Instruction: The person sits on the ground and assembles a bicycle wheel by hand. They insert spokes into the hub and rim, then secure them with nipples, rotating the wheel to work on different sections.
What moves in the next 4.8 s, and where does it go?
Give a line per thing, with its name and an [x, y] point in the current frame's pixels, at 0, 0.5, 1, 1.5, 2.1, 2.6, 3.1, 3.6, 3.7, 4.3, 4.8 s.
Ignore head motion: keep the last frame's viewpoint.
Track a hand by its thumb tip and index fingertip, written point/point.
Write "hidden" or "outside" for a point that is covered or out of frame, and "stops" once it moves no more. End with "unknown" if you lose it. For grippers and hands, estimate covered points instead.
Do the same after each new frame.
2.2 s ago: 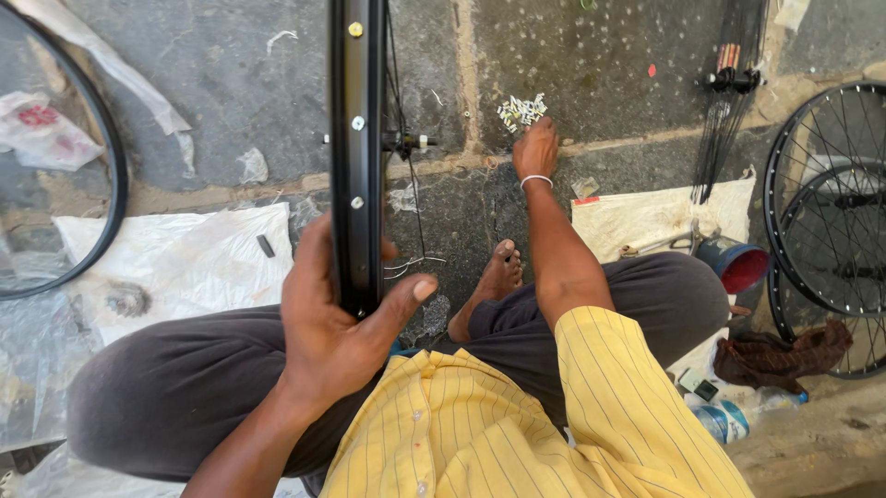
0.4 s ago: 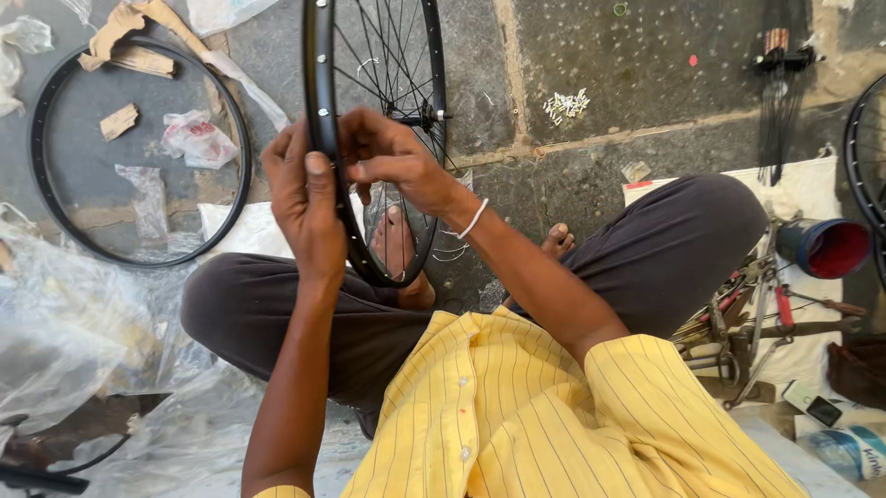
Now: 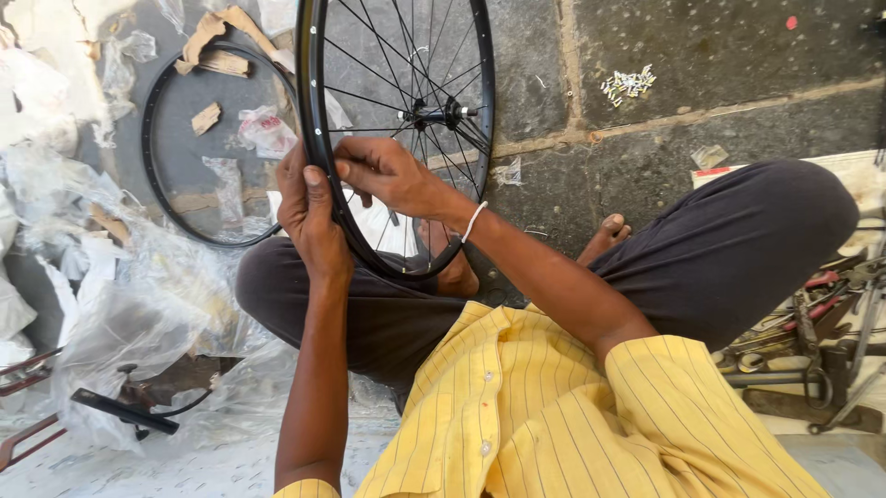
black spoked bicycle wheel: [422, 113] [423, 110] [434, 116] [436, 95] [416, 84] [418, 84] [413, 79] [421, 84] [418, 70] [424, 37] [412, 90]
left hand: [311, 171]/[313, 137] [306, 169]/[306, 133] [317, 170]/[315, 134] [353, 196]/[360, 186] [412, 122]/[371, 108] [423, 133]/[383, 122] [415, 126]/[384, 105] [446, 151]/[404, 123] [443, 154]/[399, 129] [452, 152]/[423, 134] [462, 161]/[427, 156]
right hand: [331, 172]/[328, 176] [329, 164]/[329, 177] [347, 173]/[334, 165] [446, 142]/[445, 132] [450, 113]/[455, 107] [471, 132]/[480, 152] [458, 149]/[460, 128] [562, 88]/[567, 83] [598, 105]/[607, 99] [602, 91]/[606, 93] outside

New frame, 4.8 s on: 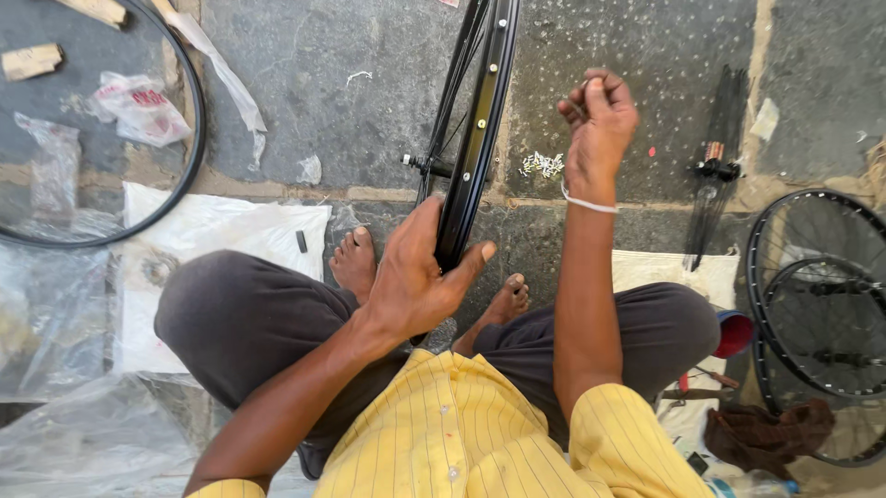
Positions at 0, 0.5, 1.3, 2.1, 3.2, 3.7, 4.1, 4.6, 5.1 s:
black spoked bicycle wheel: [450, 166] [422, 210] [422, 208] [455, 193] [473, 196] [463, 166] [475, 153] [466, 112] [470, 129]
left hand: [489, 246]/[453, 233] [483, 252]/[453, 228] [473, 244]/[462, 212] [389, 217]/[386, 180] [385, 218]/[384, 182] [436, 207]/[401, 192] [497, 228]/[454, 200] [489, 225]/[453, 197] [508, 221]/[474, 204]
right hand: [595, 85]/[588, 83] [457, 238]/[444, 185] [459, 240]/[442, 204] [407, 231]/[383, 201] [391, 239]/[383, 214] [431, 186]/[437, 176] [526, 153]/[534, 146] [527, 152]/[533, 145] [565, 64]/[560, 62]

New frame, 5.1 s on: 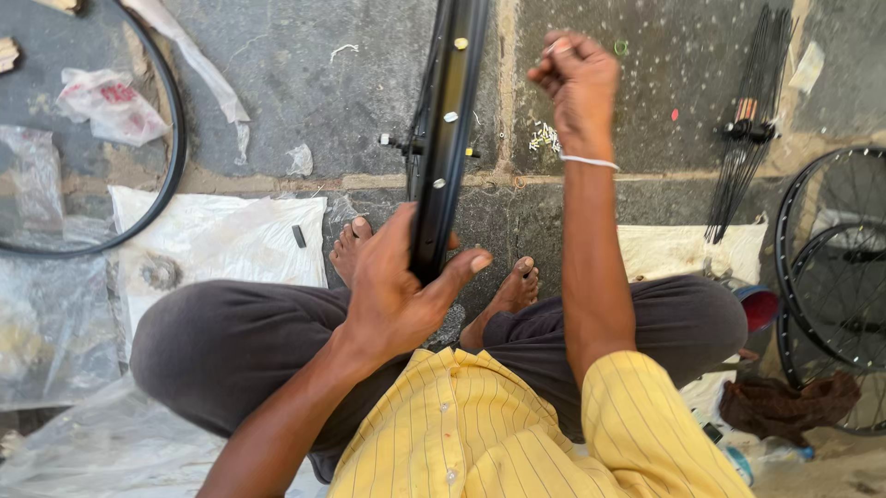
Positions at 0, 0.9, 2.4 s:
black spoked bicycle wheel: [436, 147] [401, 237] [430, 199]
left hand: [485, 258]/[445, 237] [484, 273]/[458, 246] [311, 248]/[302, 192]
right hand: [557, 40]/[551, 38] [455, 264]/[460, 231] [339, 235]/[318, 227]

